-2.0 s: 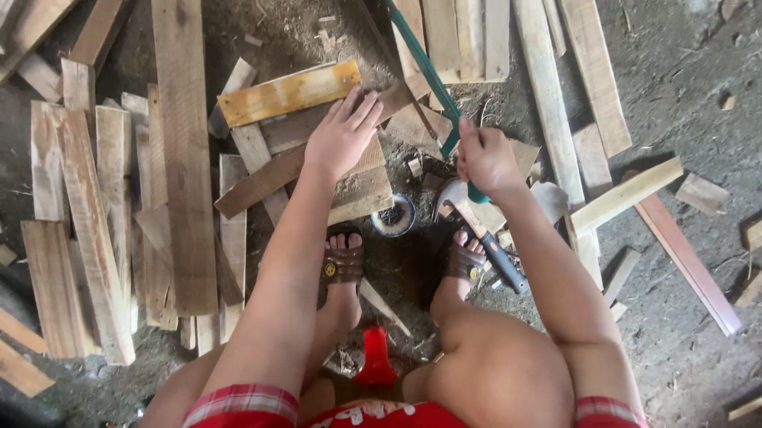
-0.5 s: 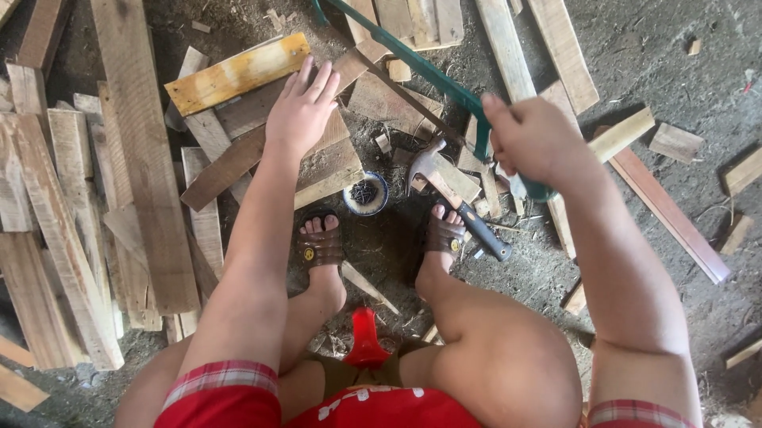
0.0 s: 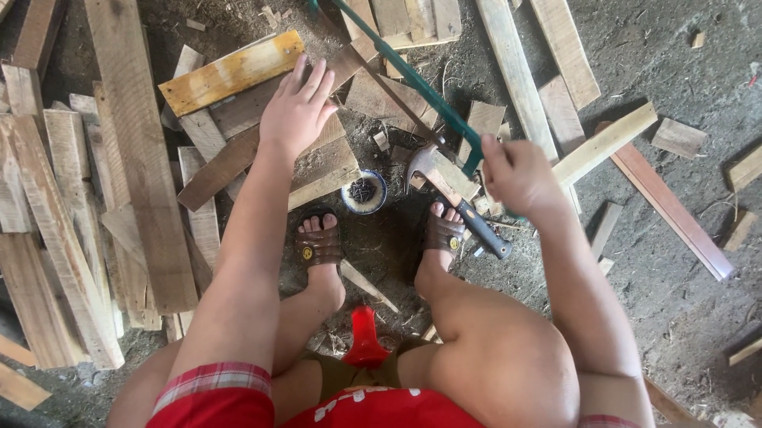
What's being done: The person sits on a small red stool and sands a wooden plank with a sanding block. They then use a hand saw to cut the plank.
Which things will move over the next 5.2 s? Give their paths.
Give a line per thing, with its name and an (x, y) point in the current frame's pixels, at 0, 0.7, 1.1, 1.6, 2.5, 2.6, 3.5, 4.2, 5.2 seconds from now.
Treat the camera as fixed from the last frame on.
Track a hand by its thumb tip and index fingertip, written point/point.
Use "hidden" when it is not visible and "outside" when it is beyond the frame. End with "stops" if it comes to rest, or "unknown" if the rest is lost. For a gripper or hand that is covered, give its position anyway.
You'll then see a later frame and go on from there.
green-framed hand saw: (419, 86) (422, 90) (438, 74) (418, 88) (425, 97) (424, 101) (397, 97) (411, 91) (418, 105)
left hand: (336, 107)/(332, 73) (341, 108)/(334, 70) (338, 107)/(332, 71) (335, 101)/(317, 73) (324, 102)/(328, 99) (320, 105)/(327, 102) (339, 100)/(330, 61) (339, 104)/(333, 67) (342, 105)/(337, 69)
right hand: (483, 135)/(487, 181) (483, 140)/(492, 189) (487, 96)/(505, 153) (484, 169)/(488, 203) (483, 179)/(486, 223) (482, 179)/(486, 222) (458, 186)/(476, 216) (484, 164)/(492, 209) (483, 188)/(483, 223)

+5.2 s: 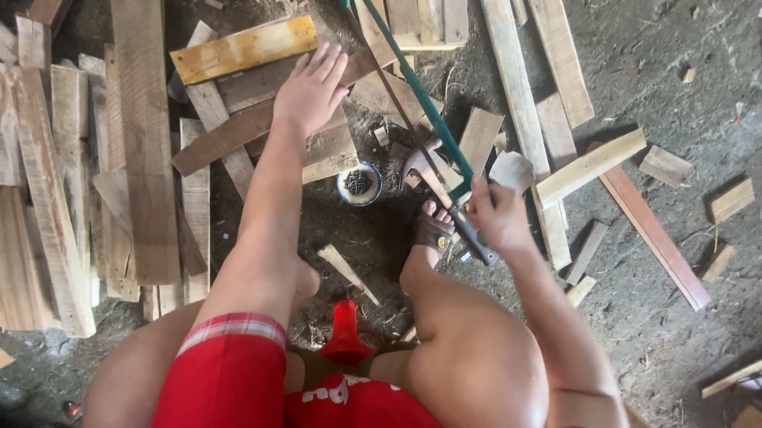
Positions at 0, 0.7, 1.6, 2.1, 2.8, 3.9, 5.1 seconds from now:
green-framed hand saw: (420, 95) (408, 72) (408, 87) (402, 102) (412, 89) (407, 84) (429, 82)
right hand: (475, 181)/(472, 215) (471, 146)/(475, 192) (452, 139)/(465, 183) (438, 167)/(453, 203) (450, 151)/(461, 187) (453, 160)/(461, 199) (469, 154)/(484, 188)

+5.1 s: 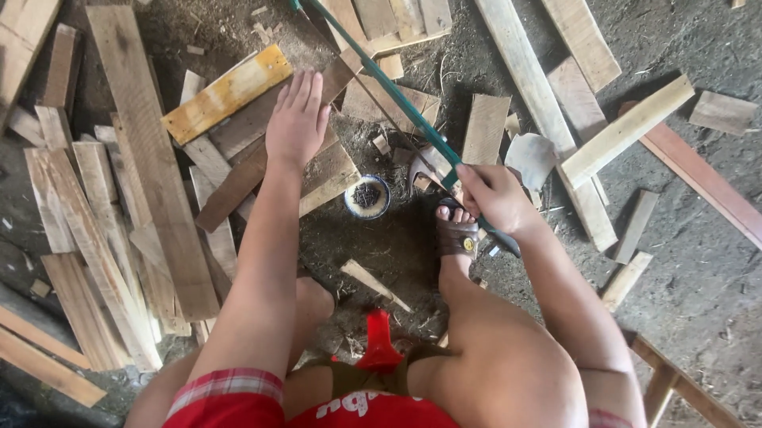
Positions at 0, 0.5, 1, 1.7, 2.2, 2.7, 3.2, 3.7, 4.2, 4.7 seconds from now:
green-framed hand saw: (399, 99) (395, 102) (385, 111) (380, 107) (386, 93) (393, 94) (392, 102) (379, 104) (370, 111) (371, 114)
dark brown wooden slat: (280, 143) (286, 138) (281, 138) (283, 137) (278, 144) (277, 139) (280, 140) (276, 146) (259, 149) (263, 155)
left hand: (329, 105)/(319, 73) (330, 105)/(320, 75) (329, 105)/(320, 77) (327, 106)/(320, 77) (330, 106)/(322, 75) (329, 102)/(324, 73) (331, 105)/(320, 73) (327, 102)/(306, 91) (311, 111)/(292, 108) (295, 135)/(300, 114)
right hand: (455, 168)/(477, 202) (451, 177)/(465, 182) (433, 183)/(439, 203) (445, 170)/(447, 201) (454, 154)/(458, 193) (450, 129)/(465, 182) (448, 163)/(448, 196) (445, 171)/(443, 201) (439, 180)/(435, 212) (444, 189)/(437, 219)

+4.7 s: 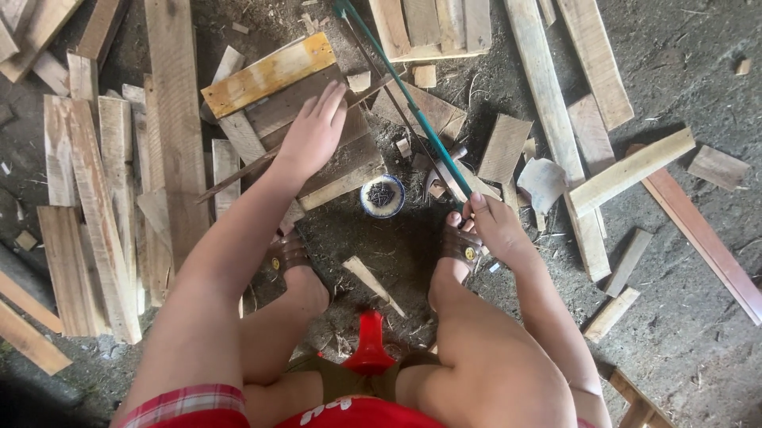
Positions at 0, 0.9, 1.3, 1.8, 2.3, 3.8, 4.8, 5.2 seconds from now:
green-framed hand saw: (416, 112) (427, 127) (419, 131) (427, 139) (401, 93) (427, 126) (436, 126) (437, 131)
left hand: (334, 123)/(343, 103) (356, 127)/(362, 101) (359, 129)/(360, 96) (358, 124)/(360, 96) (358, 127)/(360, 97) (356, 121)/(359, 95) (362, 123)/(360, 93) (361, 122)/(349, 103)
right hand: (475, 192)/(462, 221) (477, 210)/(466, 237) (467, 211)/(460, 237) (479, 226)/(468, 249) (441, 154)/(439, 188) (480, 203)/(476, 236) (497, 199)/(489, 239) (497, 217)/(484, 244)

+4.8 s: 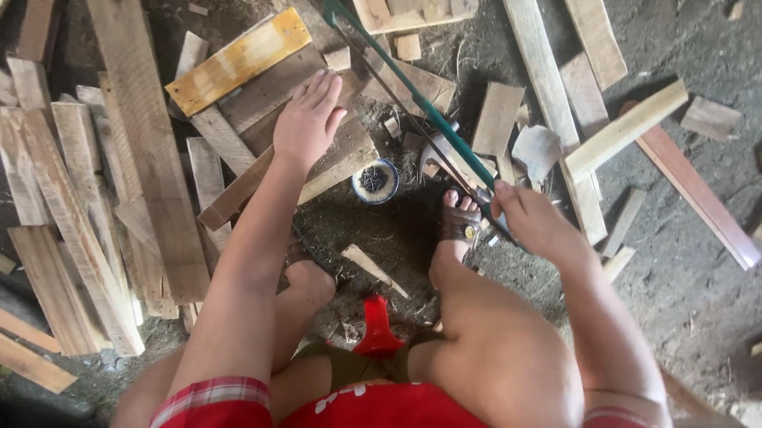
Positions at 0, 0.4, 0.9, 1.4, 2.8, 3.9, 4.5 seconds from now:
green-framed hand saw: (426, 109) (425, 112) (456, 136) (451, 129) (440, 112) (419, 108) (409, 94)
left hand: (345, 111)/(340, 79) (343, 110)/(329, 91) (347, 120)/(348, 113) (345, 115)/(344, 109) (343, 111)/(345, 103) (340, 102)/(335, 89) (341, 99)/(329, 76)
right hand: (497, 184)/(490, 223) (495, 198)/(484, 225) (525, 226)/(508, 253) (522, 220)/(505, 246) (488, 201)/(472, 227) (473, 188)/(462, 221) (465, 163)/(462, 201)

